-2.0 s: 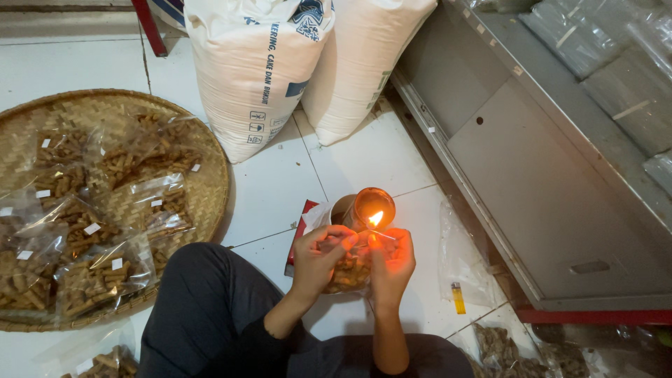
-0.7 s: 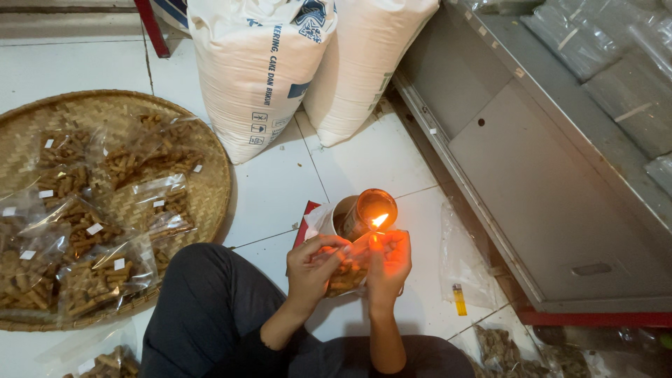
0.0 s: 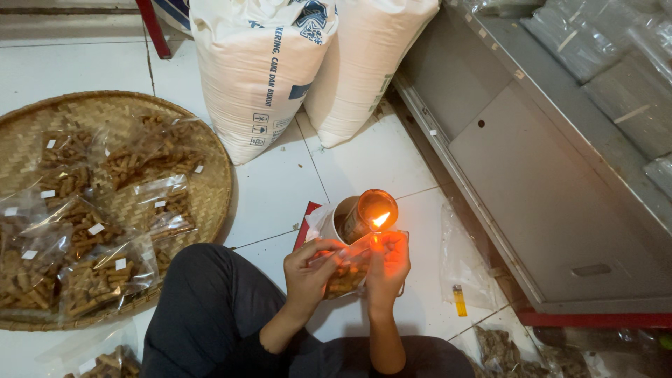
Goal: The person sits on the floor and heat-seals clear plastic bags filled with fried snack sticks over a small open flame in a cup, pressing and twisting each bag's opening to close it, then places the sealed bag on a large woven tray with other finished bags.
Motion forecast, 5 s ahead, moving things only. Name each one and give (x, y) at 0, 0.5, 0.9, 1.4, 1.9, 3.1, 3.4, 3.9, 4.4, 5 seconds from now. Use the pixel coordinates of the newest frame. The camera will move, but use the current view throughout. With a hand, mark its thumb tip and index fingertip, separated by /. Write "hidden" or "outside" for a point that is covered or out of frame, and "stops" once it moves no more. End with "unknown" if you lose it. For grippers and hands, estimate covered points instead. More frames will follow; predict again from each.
clear bag of fried snack sticks: (346, 275) (344, 276) (343, 277) (347, 283) (344, 282) (376, 283) (372, 282) (368, 280) (369, 278) (374, 279)
left hand: (339, 253)/(342, 248) (338, 254)/(338, 250) (337, 255)/(337, 251) (348, 276)/(347, 267) (342, 265)/(339, 260) (377, 248)/(374, 252) (371, 247)/(368, 249) (370, 248)/(368, 244) stops
right hand: (375, 239)/(376, 241) (373, 239)/(375, 240) (373, 242)/(376, 240) (364, 271)/(365, 264) (409, 262)/(416, 242) (400, 259)/(396, 255) (395, 257)/(391, 253) (389, 256)/(386, 252) (392, 254)/(388, 249) (399, 256)/(395, 252)

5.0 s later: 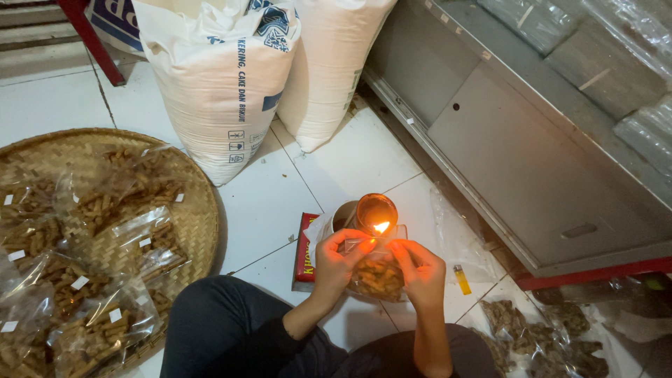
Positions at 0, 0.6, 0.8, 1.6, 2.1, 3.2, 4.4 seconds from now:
clear bag of fried snack sticks: (377, 274) (381, 277) (384, 277) (383, 281) (385, 284) (389, 287) (394, 286)
right hand: (397, 247)/(392, 244) (401, 249)/(395, 247) (404, 251)/(398, 247) (405, 255)/(400, 253) (409, 259)/(404, 257) (414, 265)/(410, 262) (421, 266)/(416, 263)

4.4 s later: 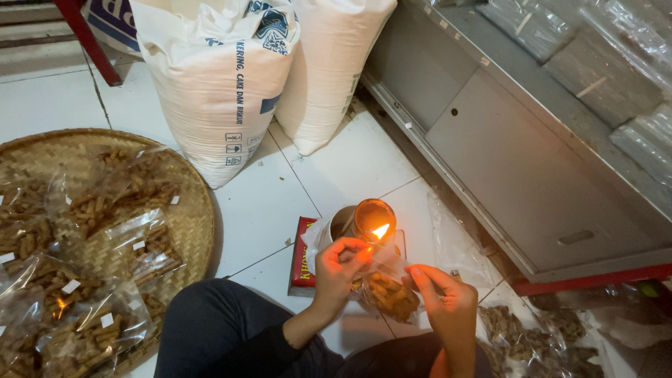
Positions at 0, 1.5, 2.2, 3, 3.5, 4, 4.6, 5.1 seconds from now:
clear bag of fried snack sticks: (391, 291) (390, 292) (380, 302) (148, 363) outside stops
clear bag of fried snack sticks: hidden hidden hidden outside outside outside (102, 316) (86, 328)
left hand: (366, 251)/(368, 249) (372, 261)/(373, 258) (383, 298)/(385, 285) (79, 318)/(75, 321) outside/(109, 364) outside (154, 293)/(102, 278) (245, 194)/(218, 189)
right hand: (418, 271)/(413, 268) (425, 283)/(420, 279) (389, 298)/(411, 261) (373, 286)/(376, 278) (362, 285)/(362, 275) (366, 283)/(363, 274) (345, 299)/(345, 290) (345, 301)/(344, 291)

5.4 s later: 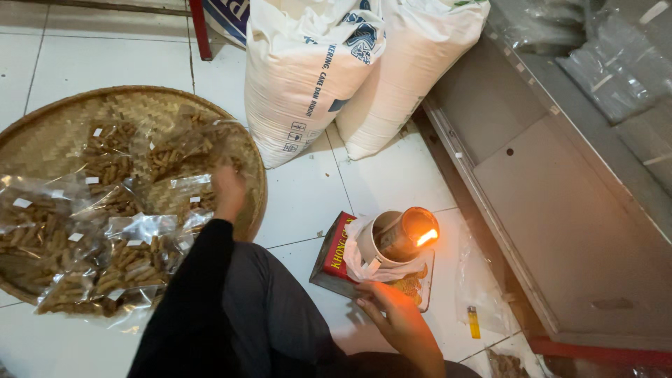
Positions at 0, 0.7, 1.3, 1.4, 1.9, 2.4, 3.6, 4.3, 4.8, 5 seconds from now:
clear bag of fried snack sticks: (215, 153) (355, 313) (375, 305) (382, 316) (388, 347) (401, 325) (405, 309) (382, 311) (376, 313) (375, 317)
left hand: (253, 167)/(237, 152) (349, 274)/(349, 236) (361, 323)/(358, 274) (356, 319)/(360, 282) (387, 329)/(388, 349) (340, 352)/(329, 340) (335, 349)/(337, 333) (347, 272)/(357, 242) (379, 268)/(386, 265) (375, 262)/(391, 257)
right hand: (360, 303)/(360, 288) (327, 340)/(359, 279) (394, 313)/(383, 280) (424, 318)/(383, 267) (407, 303)/(396, 294) (416, 314)/(413, 309) (423, 302)/(422, 301) (434, 290)/(400, 286) (423, 288)/(396, 284) (419, 281)/(407, 273)

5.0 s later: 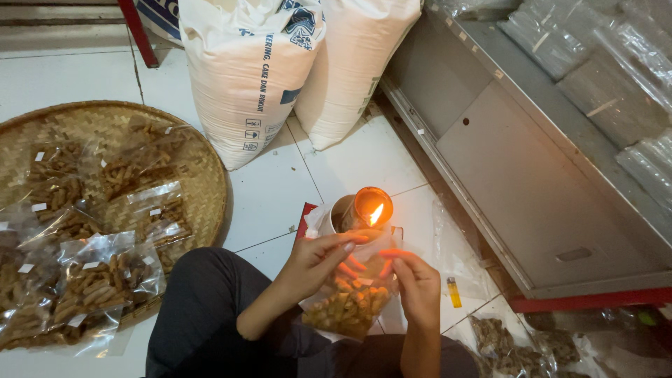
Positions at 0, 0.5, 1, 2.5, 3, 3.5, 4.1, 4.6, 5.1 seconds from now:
clear bag of fried snack sticks: (348, 301) (350, 284) (345, 295) (345, 282) (349, 279) (351, 279) (357, 279) (354, 291) (356, 304)
left hand: (348, 248)/(364, 241) (333, 237)/(345, 247) (361, 250)/(356, 224) (357, 243)/(355, 238) (360, 238)/(357, 237) (362, 237)/(359, 238) (369, 237)/(362, 239) (361, 262)/(354, 254) (364, 272)/(358, 265)
right hand: (397, 261)/(385, 255) (398, 256)/(388, 260) (398, 264)/(389, 263) (370, 248)/(373, 245) (372, 245)/(380, 242) (376, 245)/(383, 241) (381, 247)/(388, 244) (381, 269)/(381, 250) (384, 280)/(378, 259)

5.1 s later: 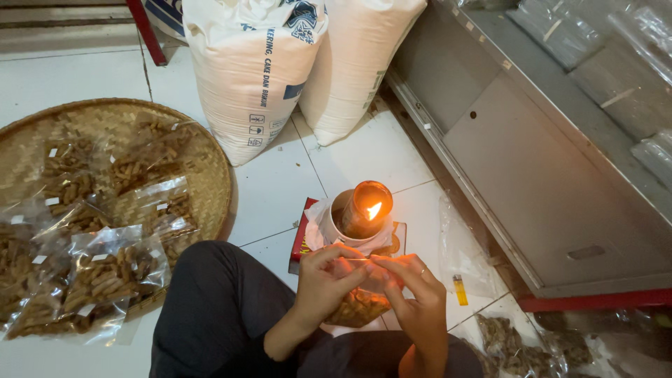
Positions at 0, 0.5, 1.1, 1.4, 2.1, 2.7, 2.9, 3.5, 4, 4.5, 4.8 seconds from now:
clear bag of fried snack sticks: (359, 300) (359, 293) (354, 276) (352, 274) (353, 270) (351, 272) (351, 273) (348, 272) stops
left hand: (367, 268)/(362, 261) (367, 267)/(363, 261) (362, 237)/(361, 233) (361, 234)/(359, 232) (358, 232)/(360, 229) (356, 235)/(356, 234) (353, 237)/(353, 235) (349, 239)/(348, 237) (345, 242)/(343, 240) stops
right hand: (388, 276)/(381, 255) (386, 262)/(384, 257) (376, 238)/(392, 230) (375, 236)/(397, 229) (375, 234)/(380, 231) (374, 235)/(378, 232) (374, 235)/(377, 233) (373, 233)/(375, 233) stops

